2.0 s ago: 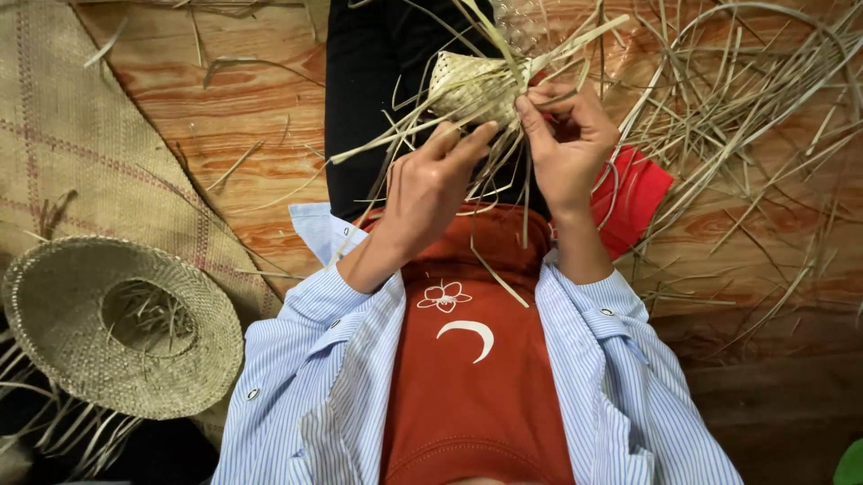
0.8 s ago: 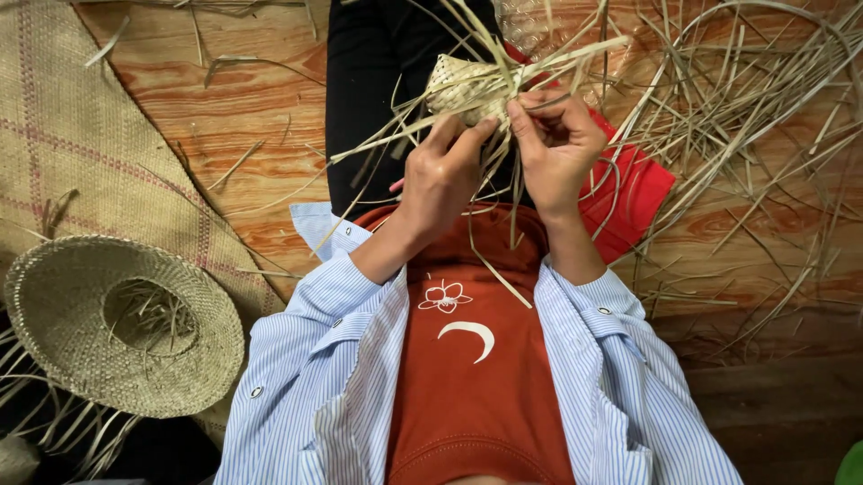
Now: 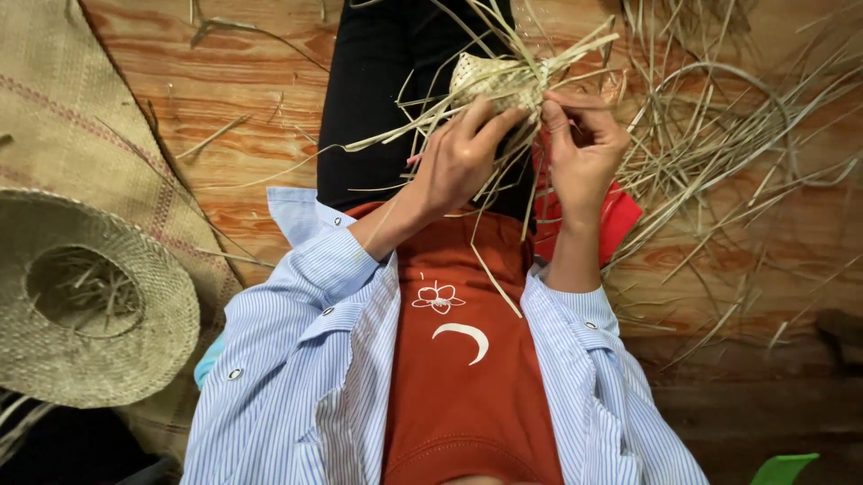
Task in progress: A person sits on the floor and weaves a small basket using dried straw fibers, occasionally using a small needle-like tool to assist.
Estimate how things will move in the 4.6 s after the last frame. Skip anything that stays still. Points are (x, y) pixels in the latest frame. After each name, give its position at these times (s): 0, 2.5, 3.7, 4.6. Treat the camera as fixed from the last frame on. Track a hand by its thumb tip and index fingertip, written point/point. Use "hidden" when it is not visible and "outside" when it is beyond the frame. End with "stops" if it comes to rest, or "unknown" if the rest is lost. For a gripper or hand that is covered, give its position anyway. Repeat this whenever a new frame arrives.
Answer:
small woven straw basket: (496, 84) outside outside outside
pink needle-like tool: (415, 159) (433, 87) (437, 75) (433, 79)
left hand: (500, 131)/(518, 105) (520, 57)/(516, 39) (516, 54)/(534, 15) (519, 41)/(531, 20)
right hand: (545, 105)/(547, 95) outside outside (579, 11)/(585, 7)

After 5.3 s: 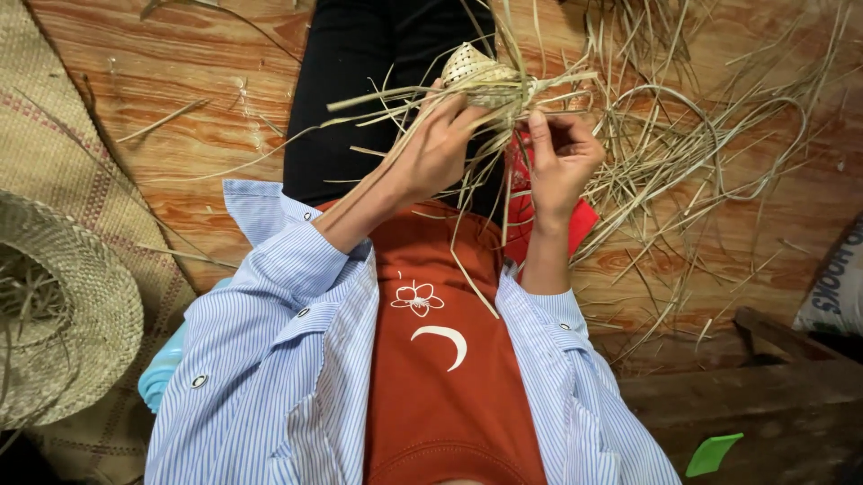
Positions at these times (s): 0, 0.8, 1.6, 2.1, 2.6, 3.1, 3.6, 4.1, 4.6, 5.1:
small woven straw basket: (487, 81) (496, 83) (480, 103) (494, 94) (492, 101) (524, 99) (550, 111) (511, 95) (503, 90) (493, 82)
left hand: (463, 136)/(490, 110) (465, 117)/(490, 73) (472, 119)/(470, 93) (493, 122)/(493, 86) (485, 128)/(483, 75) (497, 142)/(492, 119) (486, 174)/(493, 172) (504, 159)/(498, 156) (505, 154)/(500, 148) (500, 138)/(495, 147)
right hand: (533, 116)/(537, 117) (534, 116)/(536, 112) (520, 127)/(522, 134) (533, 123)/(534, 129) (538, 124)/(542, 125) (552, 127)/(589, 99) (580, 127)/(582, 106) (563, 113)/(566, 114) (549, 106)/(557, 107) (515, 130)/(549, 107)

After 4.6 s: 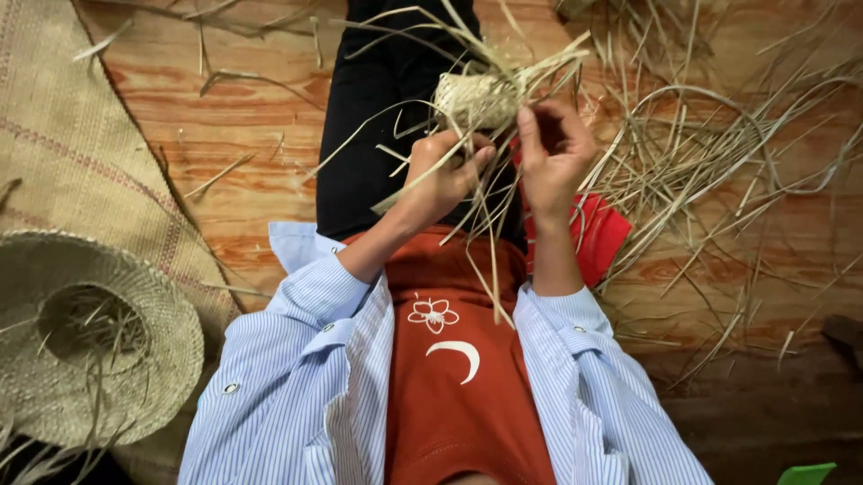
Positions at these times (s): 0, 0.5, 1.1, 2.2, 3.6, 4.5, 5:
small woven straw basket: (479, 100) (469, 95) (470, 102) (463, 134) (468, 130) (303, 17) outside
left hand: (493, 155)/(488, 151) (484, 142)/(481, 150) (445, 172)/(446, 179) (448, 207)/(443, 205) (431, 220)/(430, 218) (215, 6)/outside outside
right hand: (523, 106)/(531, 105) (497, 133)/(523, 107) (503, 130)/(541, 108) (501, 139)/(524, 111) (508, 130)/(534, 98) (549, 114)/(581, 86) (490, 142)/(513, 108)

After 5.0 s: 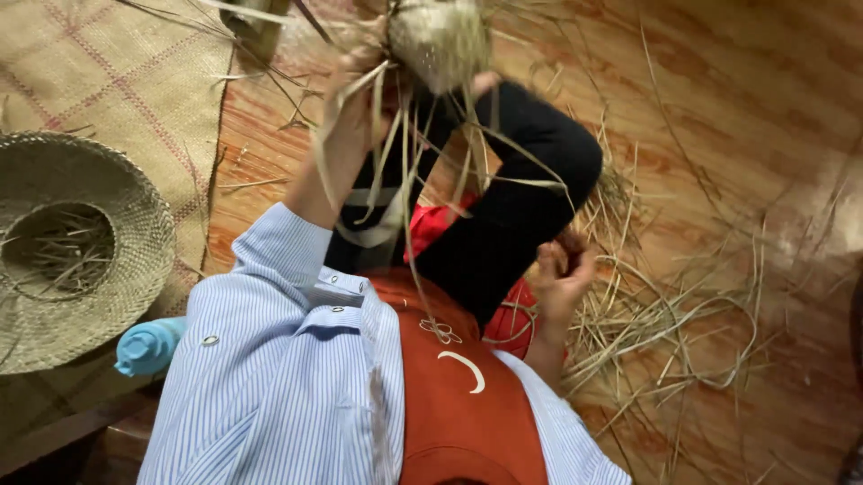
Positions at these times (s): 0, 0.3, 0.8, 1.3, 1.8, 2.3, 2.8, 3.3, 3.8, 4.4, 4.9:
small woven straw basket: (438, 40) outside outside (469, 37) (496, 185) (566, 234) (599, 227) (632, 204) (508, 254) (495, 232) (486, 235)
pink needle-like tool: hidden hidden (391, 84) (409, 134) hidden hidden hidden hidden hidden hidden hidden
left hand: (384, 59)/(396, 37) (354, 28)/(360, 11) outside (369, 10)/outside (502, 85)/(518, 91) (603, 182)/(614, 149) (368, 180)/(352, 149) (388, 173)/(353, 178) (471, 138)/(469, 143) (505, 224)/(506, 221) (504, 222)/(505, 219)
right hand: (549, 248)/(569, 233) (527, 257)/(561, 248) (543, 264)/(570, 252) (546, 266)/(565, 251) (592, 273)/(605, 252) (572, 260)/(605, 202) (632, 254)/(631, 246) (650, 232)/(658, 227) (535, 275)/(530, 244) (587, 293)/(600, 251) (505, 239)/(510, 226)

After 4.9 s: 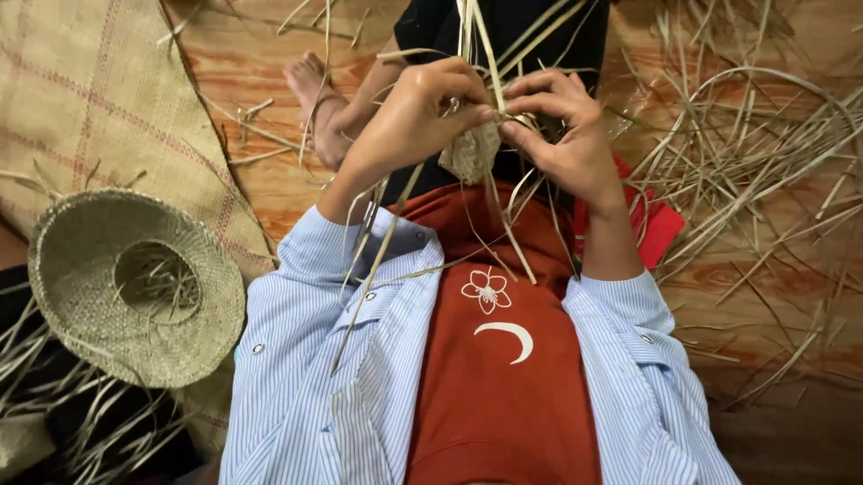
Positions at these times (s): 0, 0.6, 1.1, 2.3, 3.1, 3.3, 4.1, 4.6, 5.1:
small woven straw basket: (472, 143) (471, 147) (472, 152) (478, 151) (470, 155) (469, 155) (470, 152) (475, 156) (479, 162)
pink needle-like tool: hidden hidden (368, 106) hidden (356, 157) (353, 161) (356, 171) (373, 167) (376, 171)
left hand: (488, 116)/(488, 111) (467, 140)/(479, 136) (463, 128)/(472, 126) (460, 127)/(462, 122) (461, 128)/(462, 119) (454, 129)/(469, 115) (446, 129)/(454, 130) (467, 132)/(469, 123) (467, 138)/(475, 130)

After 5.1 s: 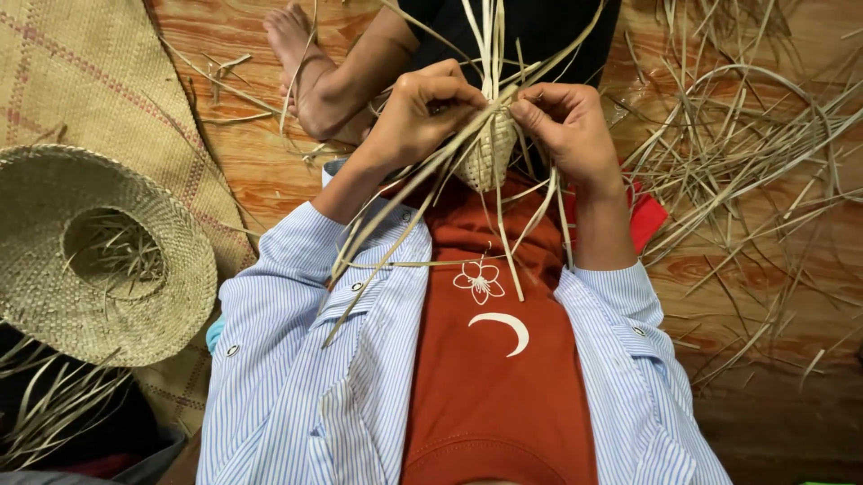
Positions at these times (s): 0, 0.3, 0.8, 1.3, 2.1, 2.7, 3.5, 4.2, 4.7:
pink needle-like tool: (376, 143) (378, 146) (381, 151) hidden hidden hidden hidden hidden (367, 97)
left hand: (477, 118)/(487, 110) (473, 116)/(484, 112) (501, 124)/(489, 113) (493, 121)/(491, 111) (483, 112)/(491, 109) (483, 112)/(491, 109) (494, 113)/(494, 106) (467, 127)/(461, 124) (469, 110)/(476, 111)
right hand: (513, 110)/(508, 104) (510, 113)/(510, 93) (516, 111)/(518, 95) (520, 107)/(520, 90) (521, 106)/(520, 86) (519, 107)/(518, 86) (529, 99)/(532, 76) (513, 112)/(519, 85) (511, 115)/(520, 87)

